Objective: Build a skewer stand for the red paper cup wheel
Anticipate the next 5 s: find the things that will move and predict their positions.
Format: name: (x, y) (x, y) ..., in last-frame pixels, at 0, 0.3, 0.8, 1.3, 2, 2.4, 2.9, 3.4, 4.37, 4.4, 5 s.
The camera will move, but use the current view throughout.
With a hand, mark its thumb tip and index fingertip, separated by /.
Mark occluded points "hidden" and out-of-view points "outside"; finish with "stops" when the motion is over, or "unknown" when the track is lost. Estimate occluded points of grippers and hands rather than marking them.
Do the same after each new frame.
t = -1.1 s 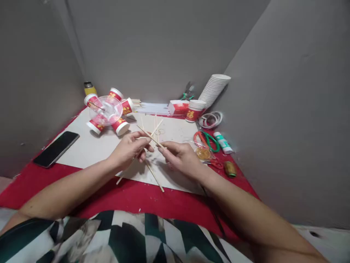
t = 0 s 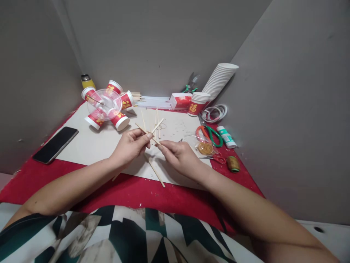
left hand: (153, 134)/(150, 142) (150, 132)/(153, 135) (155, 134)/(153, 139) (151, 140)/(159, 138) (151, 142)/(158, 142) (150, 142)/(155, 144) (150, 139)/(152, 133) (152, 139)/(152, 141) (151, 139)/(155, 140) (151, 139)/(155, 140) (154, 140)/(156, 141)
right hand: (159, 148)/(159, 156) (160, 144)/(163, 154) (158, 150)/(153, 149) (160, 147)/(160, 155) (161, 148)/(160, 152) (159, 149)/(160, 152) (160, 147)/(158, 152) (161, 147)/(158, 153) (160, 145)/(162, 155) stops

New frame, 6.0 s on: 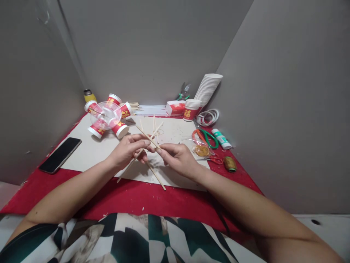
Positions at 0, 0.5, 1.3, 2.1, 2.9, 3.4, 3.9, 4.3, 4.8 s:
crossed pair of wooden skewers: (150, 140) (147, 138) (150, 139) (162, 127) (159, 125) (158, 127) (159, 128) (160, 125) (161, 125)
left hand: (152, 143)/(153, 143) (150, 138)/(148, 143) (155, 140)/(153, 142) (167, 126)/(166, 128) (163, 128)/(161, 125) (162, 131)/(160, 133) (161, 132)/(161, 132) (158, 133)/(162, 127) (161, 132)/(162, 129)
right hand: (157, 150)/(161, 160) (160, 146)/(159, 153) (163, 142)/(160, 152) (189, 125)/(193, 145) (171, 137)/(174, 149) (170, 141)/(169, 150) (170, 140)/(173, 151) (171, 138)/(165, 140) (172, 138)/(167, 145)

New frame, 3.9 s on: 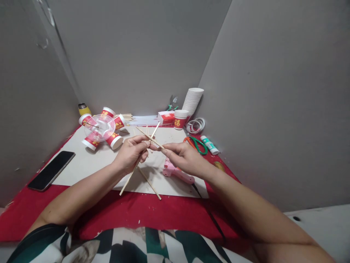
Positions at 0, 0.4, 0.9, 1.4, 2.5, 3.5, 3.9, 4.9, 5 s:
crossed pair of wooden skewers: (151, 139) (152, 136) (153, 137) (152, 138) (149, 142) (156, 147) (157, 147) (148, 138) (148, 139)
left hand: (153, 143)/(153, 143) (150, 144)/(154, 138) (153, 143)/(154, 140) (154, 144)/(154, 142) (155, 138)/(154, 145) (161, 144)/(158, 154) (164, 143)/(162, 155) (152, 134)/(151, 146) (151, 134)/(149, 149)
right hand: (162, 150)/(165, 160) (162, 148)/(157, 150) (163, 148)/(159, 154) (161, 149)/(156, 154) (158, 153)/(157, 162) (163, 141)/(161, 145) (163, 141)/(164, 146) (157, 150)/(156, 159) (156, 150)/(155, 159)

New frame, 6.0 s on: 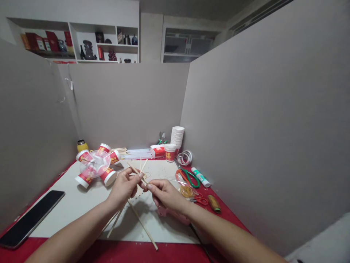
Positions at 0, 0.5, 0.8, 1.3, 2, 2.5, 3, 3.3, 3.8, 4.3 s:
crossed pair of wooden skewers: (140, 176) (141, 179) (143, 174) (144, 173) (142, 174) (148, 180) (148, 180) (142, 174) (139, 173) (142, 170)
left hand: (143, 171)/(140, 174) (146, 176)/(141, 178) (146, 174)/(145, 174) (146, 174)/(145, 176) (145, 173)/(142, 178) (151, 178)/(148, 185) (150, 178)/(149, 185) (145, 172)/(143, 180) (142, 170)/(138, 181) (142, 167)/(144, 171)
right hand: (146, 184)/(146, 193) (147, 190)/(147, 199) (148, 185)/(145, 184) (150, 183)/(144, 181) (147, 184)/(144, 188) (151, 179)/(144, 176) (150, 183)/(144, 176) (148, 184)/(144, 180) (149, 184)/(142, 188) (150, 181)/(146, 187)

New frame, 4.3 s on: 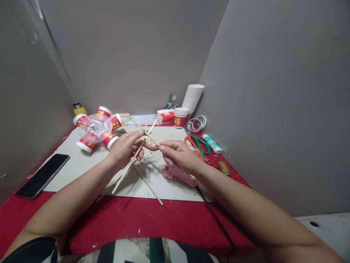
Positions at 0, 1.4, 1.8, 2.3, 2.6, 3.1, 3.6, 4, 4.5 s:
crossed pair of wooden skewers: (148, 135) (141, 134) (151, 142) (156, 147) (156, 148) (156, 147) (157, 148) (156, 147) (140, 133)
pink hot glue gun: (180, 175) (217, 152) (203, 153) (195, 156) (192, 157) (187, 159) (187, 161) (188, 160) (186, 153)
left hand: (147, 132)/(150, 136) (142, 132)/(143, 136) (153, 141)/(147, 142) (158, 147)/(155, 149) (158, 148)/(156, 149) (158, 148)/(154, 148) (158, 148)/(154, 148) (158, 149)/(154, 148) (143, 131)/(136, 134)
right hand: (158, 147)/(151, 153) (217, 161)/(218, 159) (189, 167)/(180, 156) unknown

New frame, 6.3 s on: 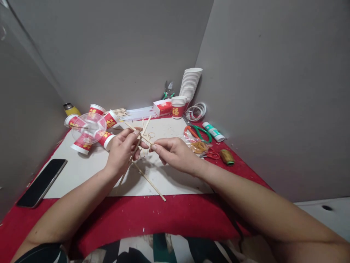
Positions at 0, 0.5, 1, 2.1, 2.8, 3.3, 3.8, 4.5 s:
crossed pair of wooden skewers: (141, 136) (142, 137) (141, 138) (143, 137) (141, 135) (141, 135) (140, 136) (58, 99)
left hand: (142, 131)/(142, 134) (144, 131)/(143, 144) (144, 129)/(143, 138) (147, 134)/(144, 145) (144, 130)/(143, 141) (144, 132)/(143, 141) (143, 133)/(140, 145) (52, 97)/(60, 107)
right hand: (152, 147)/(158, 159) (152, 149)/(162, 162) (151, 147)/(159, 159) (151, 148)/(159, 160) (150, 146)/(156, 158) (149, 151)/(154, 159) (150, 147)/(152, 157) (156, 133)/(158, 143)

